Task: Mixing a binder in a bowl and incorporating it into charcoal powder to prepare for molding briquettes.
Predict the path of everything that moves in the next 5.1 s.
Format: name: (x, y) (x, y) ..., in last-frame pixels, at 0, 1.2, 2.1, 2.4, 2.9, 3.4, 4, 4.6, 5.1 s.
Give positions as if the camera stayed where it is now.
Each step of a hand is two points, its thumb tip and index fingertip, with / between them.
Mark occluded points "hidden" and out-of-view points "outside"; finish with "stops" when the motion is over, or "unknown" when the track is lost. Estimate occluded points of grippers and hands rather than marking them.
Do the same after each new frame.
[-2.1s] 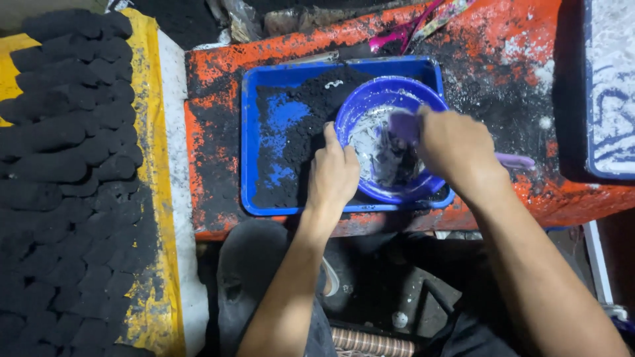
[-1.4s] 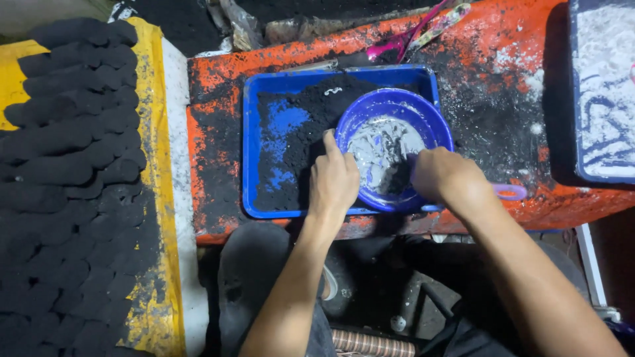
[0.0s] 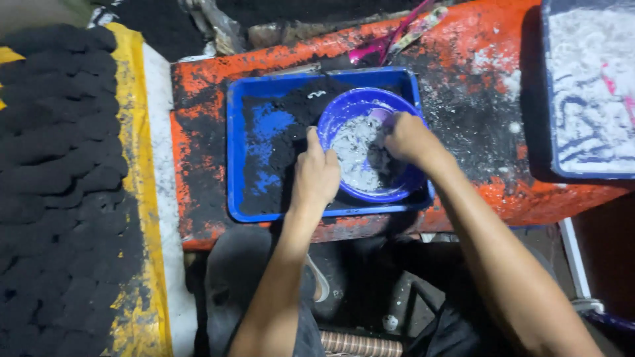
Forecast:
lilac plastic spatula: (399, 134) (385, 133) (422, 140) (423, 126) (454, 141) (449, 177) (408, 186) (433, 159) (389, 134)
left hand: (329, 153)/(315, 129) (328, 150)/(316, 124) (328, 148)/(317, 123) (325, 150)/(314, 124) (324, 158)/(314, 134) (323, 155)/(313, 129) (326, 154)/(315, 128) (330, 153)/(317, 129) (332, 136)/(317, 125)
right hand: (388, 134)/(387, 126) (371, 135)/(372, 134) (388, 142)/(391, 104) (402, 124)/(391, 109) (413, 165)/(424, 166) (412, 191)/(410, 192) (377, 185)/(371, 166) (411, 147)/(413, 131) (357, 142)/(353, 132)

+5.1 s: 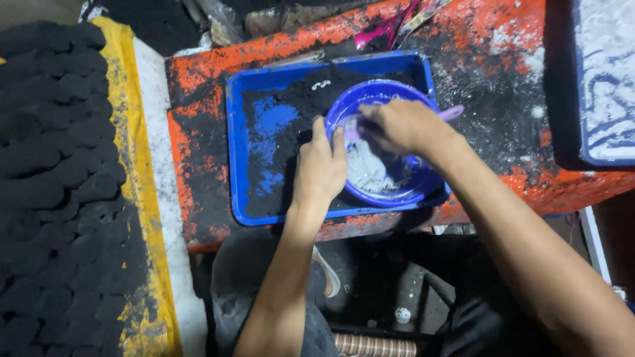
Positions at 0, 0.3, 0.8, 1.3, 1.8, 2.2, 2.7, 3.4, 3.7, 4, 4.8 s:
lilac plastic spatula: (402, 126) (410, 141) (471, 147) (448, 159) (447, 132) (470, 149) (466, 172) (439, 171) (423, 145) (404, 152) (427, 180)
right hand: (367, 136)/(363, 125) (371, 150)/(375, 148) (440, 151)/(440, 143) (412, 164)/(408, 159) (423, 130)/(414, 112) (433, 147)/(433, 147) (411, 187)/(407, 182) (406, 182)/(406, 149) (402, 138)/(402, 120) (369, 150)/(370, 148) (395, 179)/(394, 170)

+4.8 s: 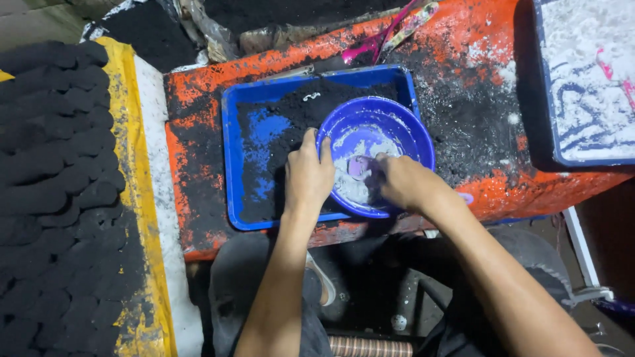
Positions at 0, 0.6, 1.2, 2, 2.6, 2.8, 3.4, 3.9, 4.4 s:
lilac plastic spatula: (410, 182) (422, 186) (412, 178) (395, 164) (426, 194) (436, 201) (422, 147) (425, 189) (402, 132)
right hand: (380, 182)/(378, 175) (392, 183)/(391, 181) (388, 177)/(387, 162) (370, 174)/(366, 168) (383, 197)/(389, 193) (389, 207)/(397, 201) (403, 140)/(400, 114) (385, 187)/(388, 185) (362, 130)/(369, 132)

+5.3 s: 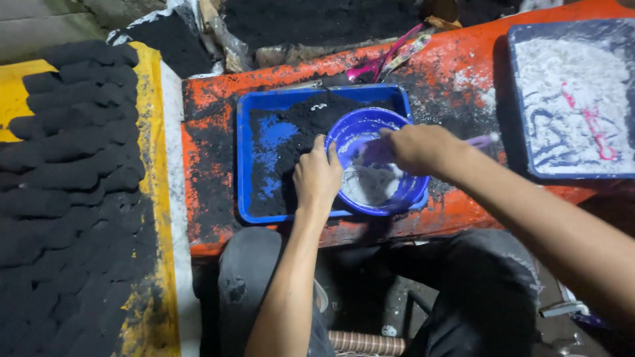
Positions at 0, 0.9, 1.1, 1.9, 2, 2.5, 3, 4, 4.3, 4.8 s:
lilac plastic spatula: (427, 148) (451, 169) (444, 156) (447, 151) (449, 161) (413, 182) (429, 186) (392, 174) (427, 154) (411, 174)
left hand: (330, 147)/(324, 141) (335, 149)/(328, 142) (342, 148)/(334, 136) (345, 160)/(340, 149) (347, 159)/(342, 148) (330, 148)/(325, 142) (336, 144)/(331, 138) (329, 139)/(323, 136) (330, 139)/(323, 135) (333, 146)/(324, 136)
right hand: (392, 154)/(397, 158) (401, 186)/(402, 186) (431, 156)/(425, 149) (405, 173)/(411, 164) (412, 182)/(413, 179) (383, 191)/(380, 193) (390, 186)/(394, 171) (362, 179)/(377, 147) (395, 163)/(404, 126) (393, 163)/(389, 143)

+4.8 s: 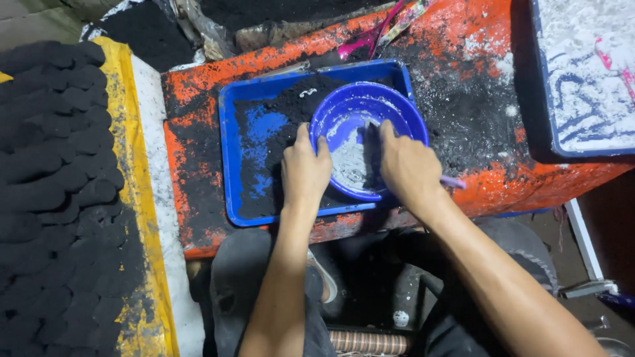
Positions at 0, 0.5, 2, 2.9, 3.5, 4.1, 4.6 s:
lilac plastic spatula: (412, 162) (406, 169) (440, 109) (435, 120) (446, 121) (393, 133) (417, 186)
right hand: (391, 151)/(386, 128) (381, 169)/(375, 166) (413, 116)/(407, 87) (403, 121)/(401, 100) (399, 127)/(412, 101) (383, 128)/(374, 98) (385, 176)/(390, 171)

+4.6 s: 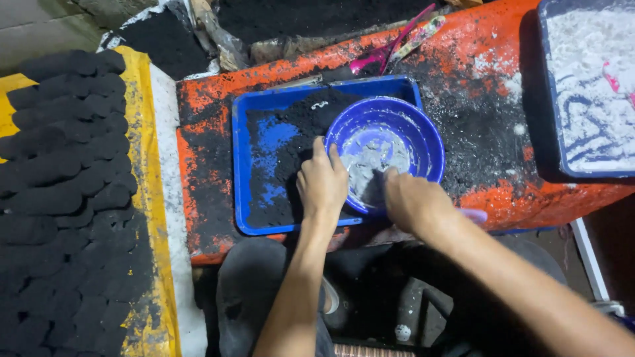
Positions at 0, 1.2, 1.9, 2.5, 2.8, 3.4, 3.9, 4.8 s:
lilac plastic spatula: (425, 201) (419, 135) (415, 196) (426, 123) (429, 129) (459, 162) (409, 202) (457, 157)
right hand: (393, 190)/(398, 185) (395, 120)/(395, 118) (407, 188)/(408, 192) (409, 129)/(387, 118) (411, 134)/(395, 120) (416, 185)/(429, 186) (381, 198)/(387, 204) (432, 143)/(437, 131)

